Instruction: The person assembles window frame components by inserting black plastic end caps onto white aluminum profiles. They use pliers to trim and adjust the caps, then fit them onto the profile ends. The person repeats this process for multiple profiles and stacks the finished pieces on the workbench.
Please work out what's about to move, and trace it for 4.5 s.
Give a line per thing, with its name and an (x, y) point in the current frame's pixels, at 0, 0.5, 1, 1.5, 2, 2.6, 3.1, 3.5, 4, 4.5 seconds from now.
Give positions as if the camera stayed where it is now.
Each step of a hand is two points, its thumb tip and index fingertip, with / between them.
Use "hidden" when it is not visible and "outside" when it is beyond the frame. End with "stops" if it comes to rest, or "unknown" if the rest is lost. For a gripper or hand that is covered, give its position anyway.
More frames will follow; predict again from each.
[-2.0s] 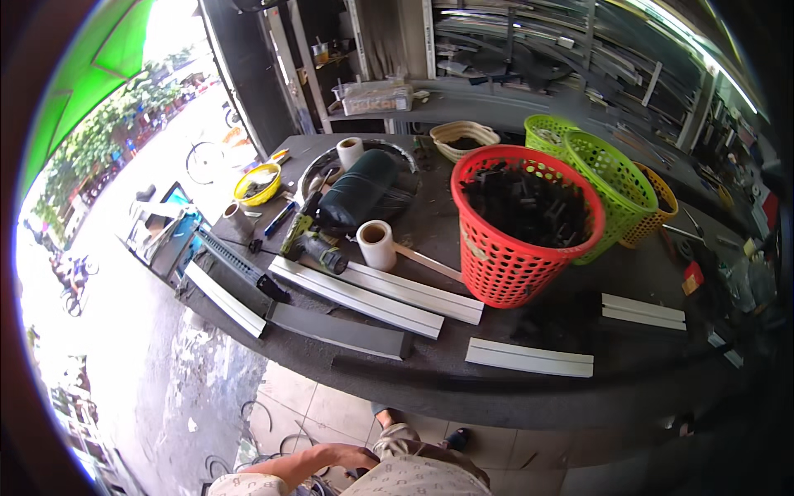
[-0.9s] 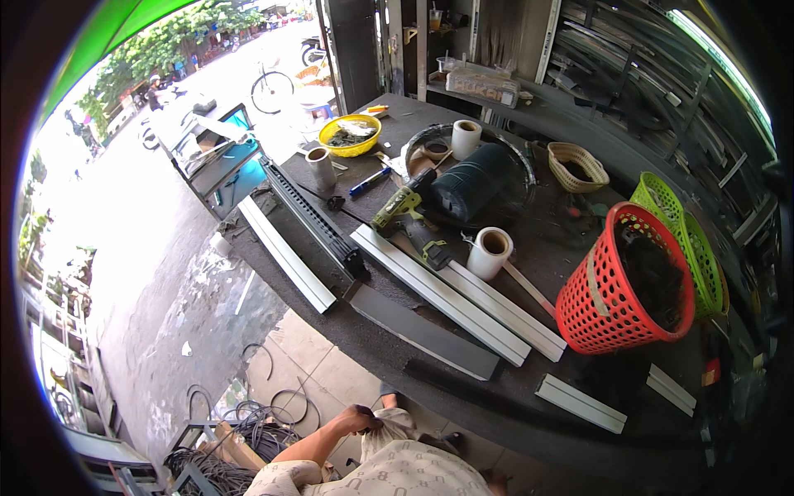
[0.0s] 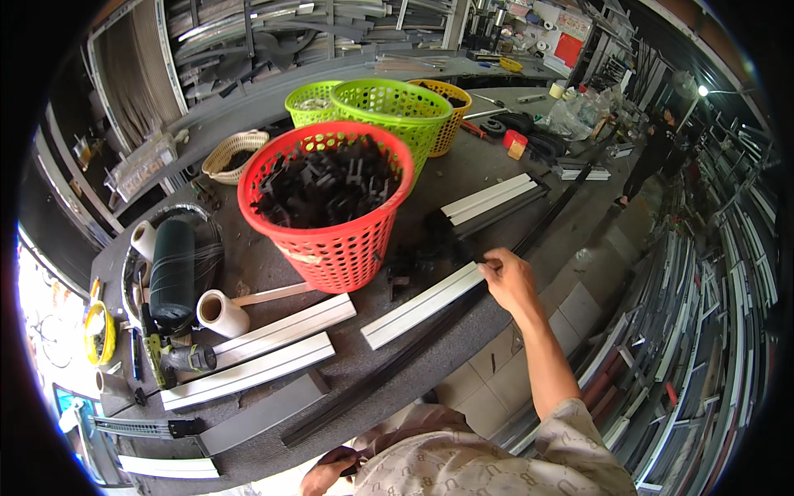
black plastic end cap: hidden (473, 263) (499, 356) (482, 342) (493, 342) (458, 382) (551, 336) (594, 308) (582, 215) (605, 208)
black plastic end cap: (347, 465) (385, 438) (461, 378) (422, 371) hidden hidden hidden hidden hidden hidden
left hand: (349, 458)/(353, 456) (404, 425)/(402, 422) (491, 368)/(481, 350) (447, 360)/(430, 338) (385, 305)/(367, 278) (446, 366)/(458, 354) (521, 345)/(522, 343) (595, 303)/(597, 301) (586, 208)/(583, 212) (611, 209)/(608, 213)
right hand: (478, 268)/(487, 260) (480, 261)/(483, 253) (507, 357)/(507, 337) (491, 343)/(495, 327) (499, 336)/(499, 327) (456, 371)/(454, 360) (537, 351)/(544, 341) (623, 313)/(624, 309) (628, 273)/(626, 271) (634, 236)/(631, 237)

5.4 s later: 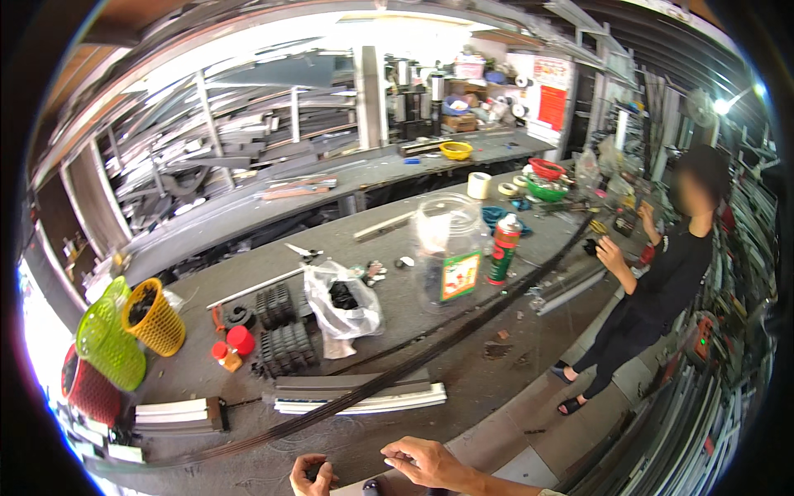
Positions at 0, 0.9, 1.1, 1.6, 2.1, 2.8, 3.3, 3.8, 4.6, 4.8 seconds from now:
orange-handled cutting pliers: (218, 319) (218, 319) (229, 315) (190, 326) (182, 404) (192, 449) (185, 442) (192, 448) stops
black plastic end cap: (315, 471) (175, 444) (172, 442) (161, 426) (159, 420) (157, 411) (160, 419) stops
left hand: (325, 464)/(323, 457) (175, 440)/(183, 430) (160, 434)/(176, 425) (151, 416)/(160, 407) (183, 406)/(194, 397) (146, 396)/(167, 396) (150, 405)/(173, 406) (155, 412)/(174, 407) stops
right hand: (390, 462)/(388, 452) (226, 316)/(232, 307) (228, 319)/(233, 300) (192, 330)/(195, 320) (203, 422)/(192, 409) (184, 459)/(202, 472) (176, 451)/(198, 463) (185, 458)/(195, 467) (186, 458)/(194, 454) (186, 460)/(194, 459)

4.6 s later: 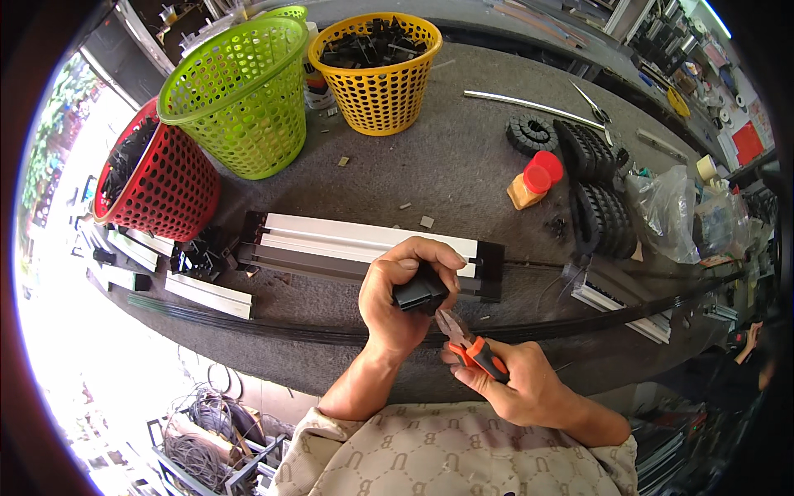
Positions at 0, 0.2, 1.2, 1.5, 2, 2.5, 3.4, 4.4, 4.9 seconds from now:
orange-handled cutting pliers: (466, 347) (457, 352) (463, 354) (461, 355) (469, 361) (527, 357) (524, 369) (470, 183) (467, 187)
black plastic end cap: (419, 291) (426, 296) (438, 307) (435, 308) (415, 303) hidden hidden (338, 367) (360, 361)
left hand: (401, 261)/(453, 263) (407, 271)/(461, 273) (423, 291)/(466, 285) (416, 289)/(465, 287) (392, 280)/(436, 285) outside outside (279, 341)/(336, 339) (296, 332)/(363, 332)
right hand: (459, 373)/(453, 354) (455, 378)/(451, 364) (451, 381)/(458, 377) (448, 380)/(457, 373) (468, 385)/(460, 362) (514, 376)/(517, 359) (511, 389)/(512, 370) (469, 200)/(486, 176) (483, 209)/(491, 181)

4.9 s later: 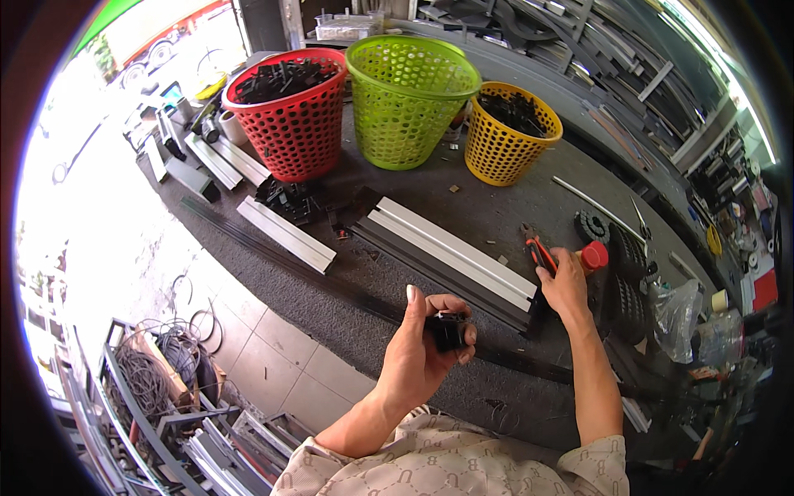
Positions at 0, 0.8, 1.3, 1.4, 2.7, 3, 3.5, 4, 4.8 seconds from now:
orange-handled cutting pliers: (536, 248) (546, 258) (546, 258) (546, 258) (415, 293) (413, 292) (411, 289) (412, 295) (427, 274)
black plastic end cap: (445, 330) (457, 353) (496, 350) (495, 350) (394, 231) (395, 233) (394, 239) (395, 242) (413, 245)
left hand: (401, 287)/(458, 308) (442, 328)/(462, 336) (481, 315)/(507, 333) (478, 315)/(506, 329) (390, 213)/(407, 209) (390, 214)/(405, 211) (388, 222)/(404, 218) (390, 225)/(406, 223) (409, 220)/(421, 231)
right hand: (541, 269)/(555, 251) (523, 364)/(528, 350) (559, 352)/(564, 344) (564, 335)/(569, 329) (400, 311)/(404, 319) (398, 315)/(408, 322) (395, 314)/(423, 317) (392, 318)/(423, 312) (422, 300)/(422, 313)

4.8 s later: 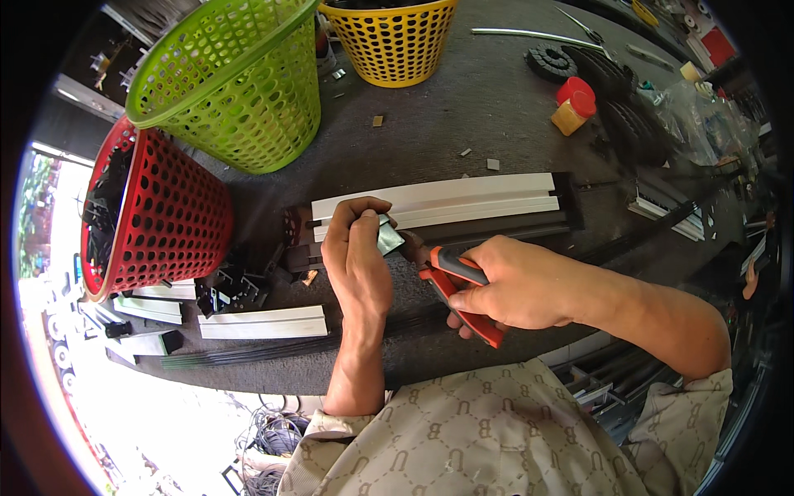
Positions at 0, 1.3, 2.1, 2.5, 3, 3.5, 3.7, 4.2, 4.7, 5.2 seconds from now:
orange-handled cutting pliers: (435, 265) (448, 285) (481, 276) (490, 277) (489, 245) (509, 224) (498, 236) (498, 242) (513, 240) (501, 240)
black plastic end cap: (390, 237) (403, 251) (408, 249) (392, 258) (382, 235) (371, 222) (376, 226) (395, 229) (414, 225) (401, 223)
left hand: (363, 215)/(385, 210) (377, 230)/(400, 217) (358, 245)/(400, 202) (338, 221)/(386, 216) (320, 196)/(386, 192) (294, 190)/(383, 181) (292, 190)/(381, 185) (315, 186)/(405, 189) (337, 174)/(432, 188) (311, 192)/(410, 181)
right hand: (455, 301)/(462, 308) (424, 348)/(466, 335) (498, 292)/(503, 261) (517, 257)/(527, 245) (523, 228)/(532, 205) (554, 212)/(545, 152) (543, 220)/(533, 162) (532, 228)/(540, 215) (550, 241)/(528, 183) (548, 241)/(539, 200)

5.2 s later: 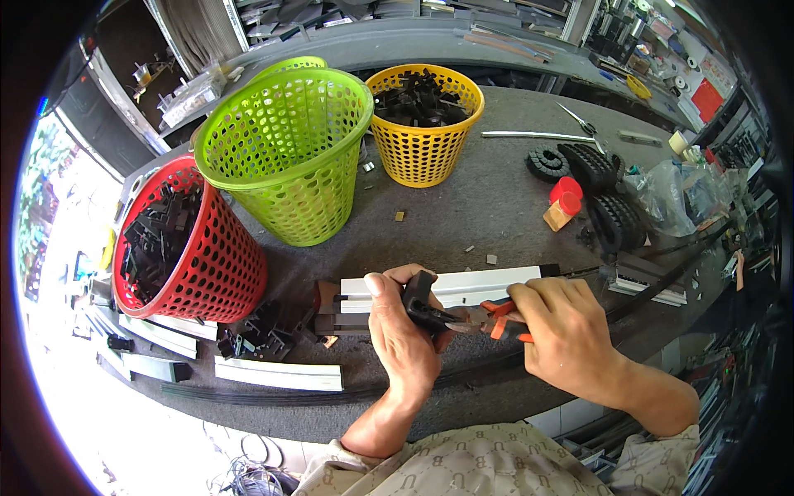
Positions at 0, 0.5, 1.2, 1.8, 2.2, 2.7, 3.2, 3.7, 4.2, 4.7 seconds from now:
black plastic end cap: (422, 305) (416, 308) (411, 313) (428, 314) (419, 309) (417, 307) (420, 306) (448, 322) (423, 304) (420, 304)
left hand: (361, 276)/(429, 274) (351, 282)/(423, 278) (349, 288)/(413, 284) (375, 268)/(446, 287) (358, 278)/(430, 280) (357, 285)/(424, 279) (361, 284)/(423, 277) (413, 265)/(473, 302) (366, 279)/(427, 273) (368, 289)/(423, 278)
right hand: (529, 320)/(523, 290) (526, 317)/(524, 290) (519, 320)/(525, 309) (539, 316)/(525, 284) (530, 311)/(522, 276) (522, 313)/(517, 279) (516, 314)/(518, 297) (525, 302)/(524, 284) (517, 313)/(512, 280) (514, 323)/(505, 284)

